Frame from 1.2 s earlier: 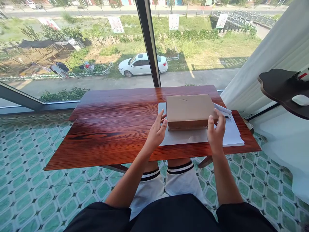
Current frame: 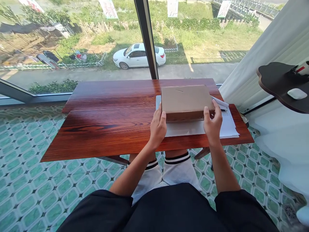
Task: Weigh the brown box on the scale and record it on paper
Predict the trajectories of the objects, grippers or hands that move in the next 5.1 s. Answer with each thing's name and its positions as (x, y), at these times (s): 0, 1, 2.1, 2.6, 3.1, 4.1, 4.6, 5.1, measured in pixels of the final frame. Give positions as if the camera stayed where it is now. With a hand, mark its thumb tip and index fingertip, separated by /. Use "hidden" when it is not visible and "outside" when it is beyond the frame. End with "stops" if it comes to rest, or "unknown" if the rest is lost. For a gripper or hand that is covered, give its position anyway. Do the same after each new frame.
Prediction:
brown cardboard box: (186, 103) (136, 104) (112, 117) (115, 119) (115, 119) (141, 115) stops
right hand: (206, 108)/(212, 100) (163, 108)/(162, 98) (136, 118)/(133, 110) (137, 119)/(135, 112) (136, 123)/(135, 112) (161, 115)/(159, 118) (185, 111)/(183, 117) (215, 108)/(217, 108)

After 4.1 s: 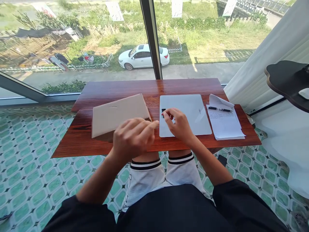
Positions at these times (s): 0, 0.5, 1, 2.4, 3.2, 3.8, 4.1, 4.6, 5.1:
black pen: (220, 109) (220, 109) (220, 109) (246, 119) (239, 114) stops
left hand: (150, 129)/(158, 124) (211, 156)/(205, 155) (234, 166)/(235, 160) (229, 151)/(236, 143) (228, 148)/(231, 141) stops
right hand: (164, 114)/(162, 118) (188, 111)/(187, 117) (219, 108)/(221, 108) (234, 109)/(237, 112) (224, 112)/(226, 118) stops

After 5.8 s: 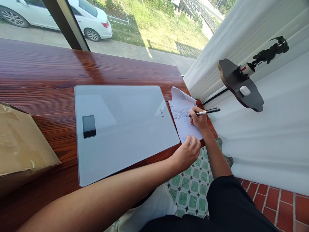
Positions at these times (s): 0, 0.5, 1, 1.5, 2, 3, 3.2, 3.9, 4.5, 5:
brown cardboard box: (21, 146) (21, 146) (21, 146) (21, 146) (21, 146) (21, 146) (21, 146) (21, 146) (21, 146) outside
black pen: (205, 112) (209, 113) (199, 110) (192, 102) (191, 106) (190, 109) stops
left hand: (196, 152)/(197, 143) (195, 152)/(197, 143) (195, 151)/(197, 142) (195, 153)/(198, 142) (196, 157)/(204, 151) (78, 207)/(95, 198) outside unknown
right hand: (190, 110)/(191, 116) (195, 107)/(194, 114) (198, 105)/(202, 100) (203, 104)/(196, 103) (199, 105)/(194, 106) (198, 106)/(196, 109) (198, 107)/(196, 109) (195, 103)/(192, 103) outside/(34, 114) outside

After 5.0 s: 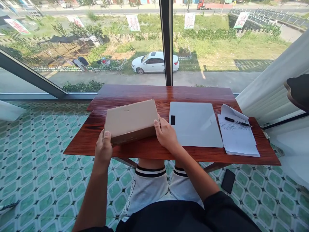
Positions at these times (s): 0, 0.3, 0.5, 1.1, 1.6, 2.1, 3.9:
brown cardboard box: (132, 121) (131, 122) (131, 121) (130, 117) (149, 110) (177, 105) (203, 111)
left hand: (107, 131)/(109, 127) (107, 131)/(110, 126) (108, 132)/(111, 126) (106, 130)/(108, 121) (123, 122)/(125, 113) (156, 115)/(153, 107) (176, 112)/(179, 107)
right hand: (156, 121)/(155, 116) (155, 120)/(155, 116) (156, 120)/(155, 115) (161, 118)/(158, 111) (183, 115)/(177, 106) (213, 113)/(202, 109) (236, 116)/(226, 125)

